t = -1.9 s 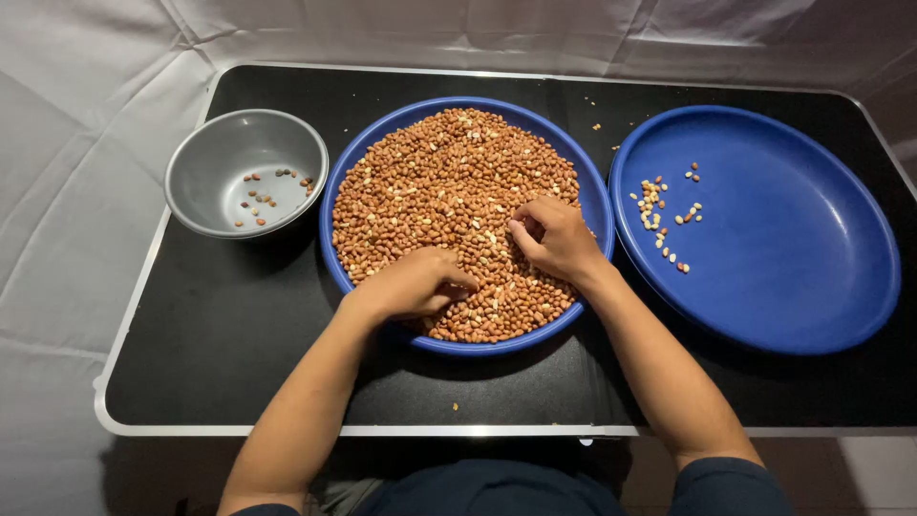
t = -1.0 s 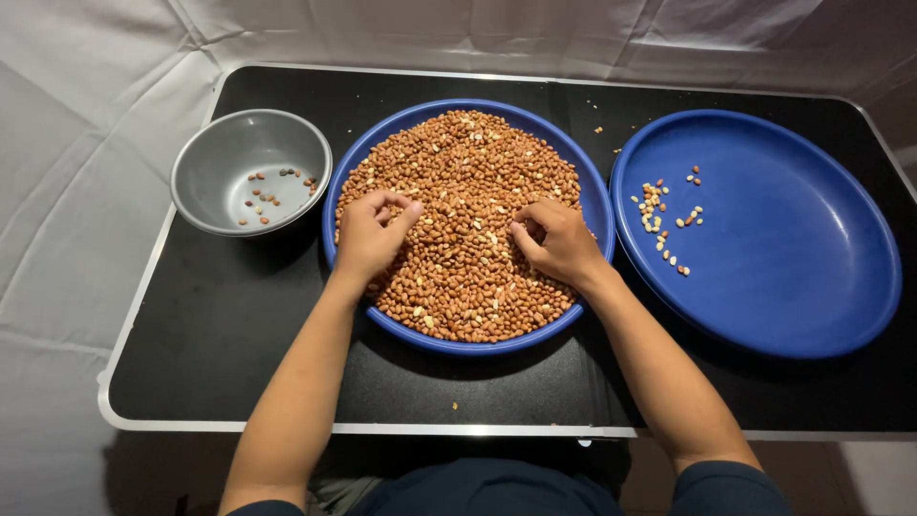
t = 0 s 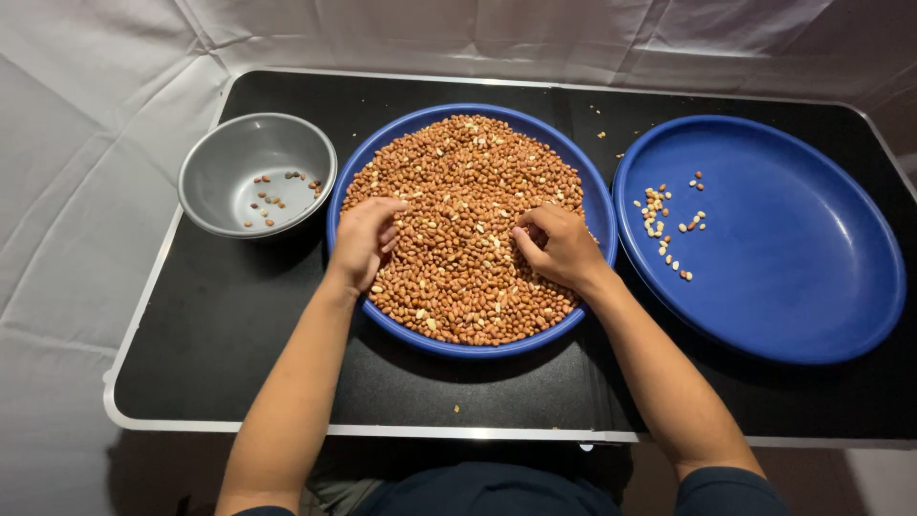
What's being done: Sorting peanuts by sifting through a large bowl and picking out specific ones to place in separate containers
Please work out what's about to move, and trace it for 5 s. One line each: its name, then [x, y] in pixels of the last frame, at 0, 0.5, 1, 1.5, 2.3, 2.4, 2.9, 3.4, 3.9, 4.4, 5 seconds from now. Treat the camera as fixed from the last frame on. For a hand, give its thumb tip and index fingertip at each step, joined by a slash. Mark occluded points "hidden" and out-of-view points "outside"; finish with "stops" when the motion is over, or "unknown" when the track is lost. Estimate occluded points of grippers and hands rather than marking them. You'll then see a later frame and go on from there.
left hand: [396, 205]/[404, 202] [417, 190]/[409, 189] [407, 177]/[410, 175] [399, 214]/[403, 205] [401, 226]/[399, 222] [406, 209]/[405, 209] [401, 182]/[396, 187] [409, 207]/[410, 205] [387, 171]/[389, 176] [465, 236]/[471, 235] [462, 250]/[469, 240]

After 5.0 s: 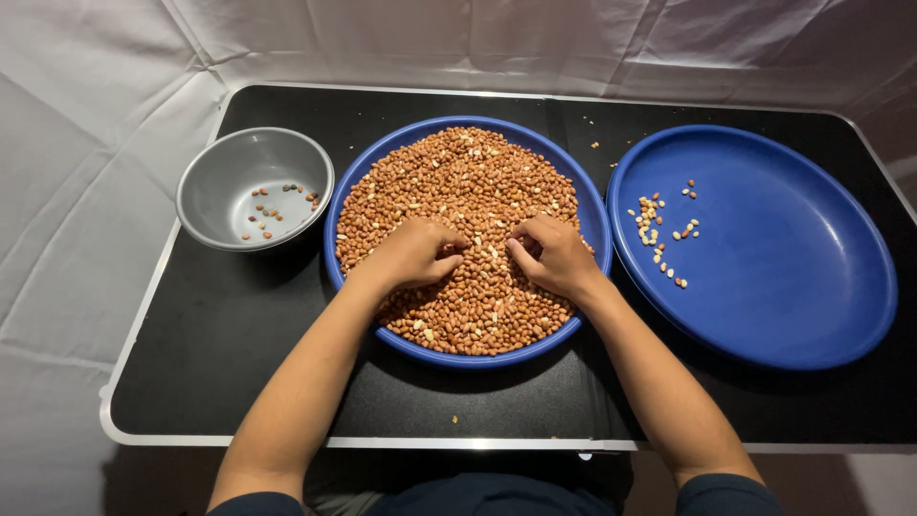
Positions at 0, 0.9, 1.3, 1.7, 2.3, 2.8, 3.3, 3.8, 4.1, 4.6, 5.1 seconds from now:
small bunch of dark peanuts: hidden hidden hidden hidden hidden [395, 239] [396, 244] [397, 249] [398, 252] [389, 241] [379, 229]
left hand: [460, 258]/[466, 249] [433, 211]/[420, 241] [416, 214]/[434, 214] [448, 271]/[457, 262] [449, 271]/[454, 270] [402, 210]/[413, 217] [436, 285]/[445, 280] [436, 290]/[437, 287] [423, 222]/[432, 228] [450, 264]/[454, 259] [455, 261]/[461, 252]

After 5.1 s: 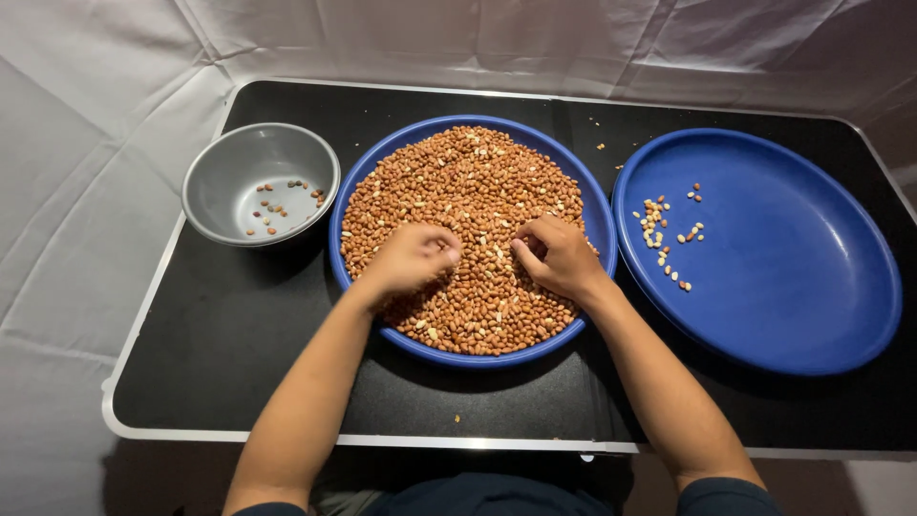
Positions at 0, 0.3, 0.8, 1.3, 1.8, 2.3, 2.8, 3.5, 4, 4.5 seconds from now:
small bunch of dark peanuts: [384, 227] [378, 220] [268, 186] [269, 211] stops
small bunch of pale peanuts: hidden hidden hidden hidden hidden [483, 244] [483, 252] [483, 263] [558, 212] hidden
left hand: [460, 260]/[466, 251] [370, 191]/[387, 187] [223, 137]/[239, 165] [383, 214]/[362, 171] [449, 266]/[411, 219] [446, 259]/[411, 219] stops
right hand: [516, 245]/[519, 240] [516, 245]/[518, 239] [515, 244]/[517, 239] [516, 243]/[518, 237] [499, 251]/[492, 233] [498, 260]/[484, 246] [490, 259]/[474, 252] [493, 276]/[482, 269] [555, 182]/[546, 175] [517, 274]/[505, 265]

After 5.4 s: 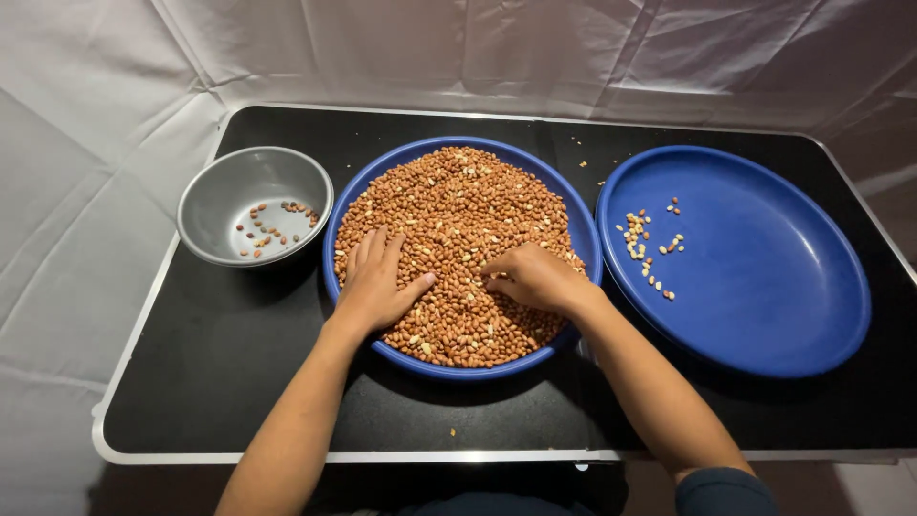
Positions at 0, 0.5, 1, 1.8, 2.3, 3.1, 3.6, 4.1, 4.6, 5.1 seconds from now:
small bunch of pale peanuts: hidden hidden hidden [489, 247] [484, 254] [473, 268] [476, 266] [479, 265] [481, 263] hidden
left hand: [436, 279]/[402, 239] [435, 278]/[401, 239] [434, 278]/[402, 240] [437, 277]/[403, 238] [436, 281]/[401, 238] [424, 282]/[413, 244] [416, 261]/[410, 241] [412, 255]/[403, 238] [417, 264]/[400, 233] [417, 270]/[404, 237]
right hand: [491, 286]/[480, 277] [488, 285]/[488, 284] [497, 288]/[491, 280] [487, 249]/[485, 242] [475, 266]/[468, 262] [458, 267]/[469, 255] [478, 260]/[483, 244] [415, 346]/[414, 338] [474, 251]/[465, 255] [509, 252]/[489, 230]

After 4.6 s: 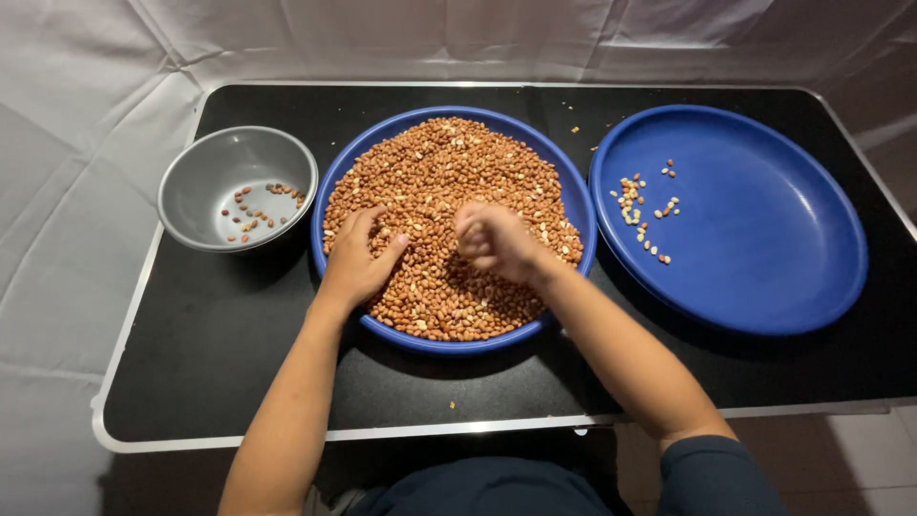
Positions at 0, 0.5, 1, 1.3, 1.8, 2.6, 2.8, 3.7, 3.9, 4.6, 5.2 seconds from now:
small bunch of pale peanuts: [471, 235] hidden hidden hidden [526, 215] hidden hidden hidden hidden hidden [484, 216]
left hand: [406, 239]/[387, 209] [406, 245]/[391, 212] [406, 246]/[390, 215] [406, 245]/[389, 214] [407, 244]/[389, 214] [409, 248]/[390, 216] [410, 247]/[392, 216] [414, 245]/[396, 214] [422, 257]/[401, 215] [409, 259]/[402, 220] [409, 258]/[401, 220]
right hand: [464, 222]/[454, 228] [499, 222]/[478, 200] [497, 237]/[480, 230] [515, 212]/[511, 210] [514, 191]/[505, 200] [495, 213]/[492, 184] [524, 201]/[517, 194] [510, 218]/[501, 214] [491, 230]/[479, 214] [455, 263]/[445, 253] [481, 224]/[477, 223]

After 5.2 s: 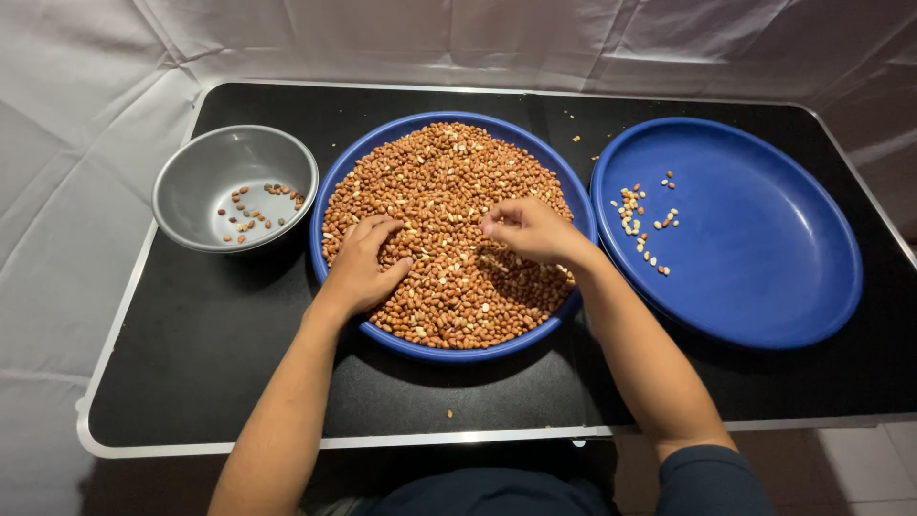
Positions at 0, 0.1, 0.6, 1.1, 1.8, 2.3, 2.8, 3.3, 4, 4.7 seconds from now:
right hand: [484, 231]/[479, 230] [477, 253]/[464, 239] [467, 265]/[468, 262] [489, 204]/[482, 218] [541, 264]/[537, 256] [509, 236]/[506, 230] [498, 264]/[488, 252] [489, 266]/[477, 252] [506, 244]/[501, 234] [511, 272]/[510, 256]

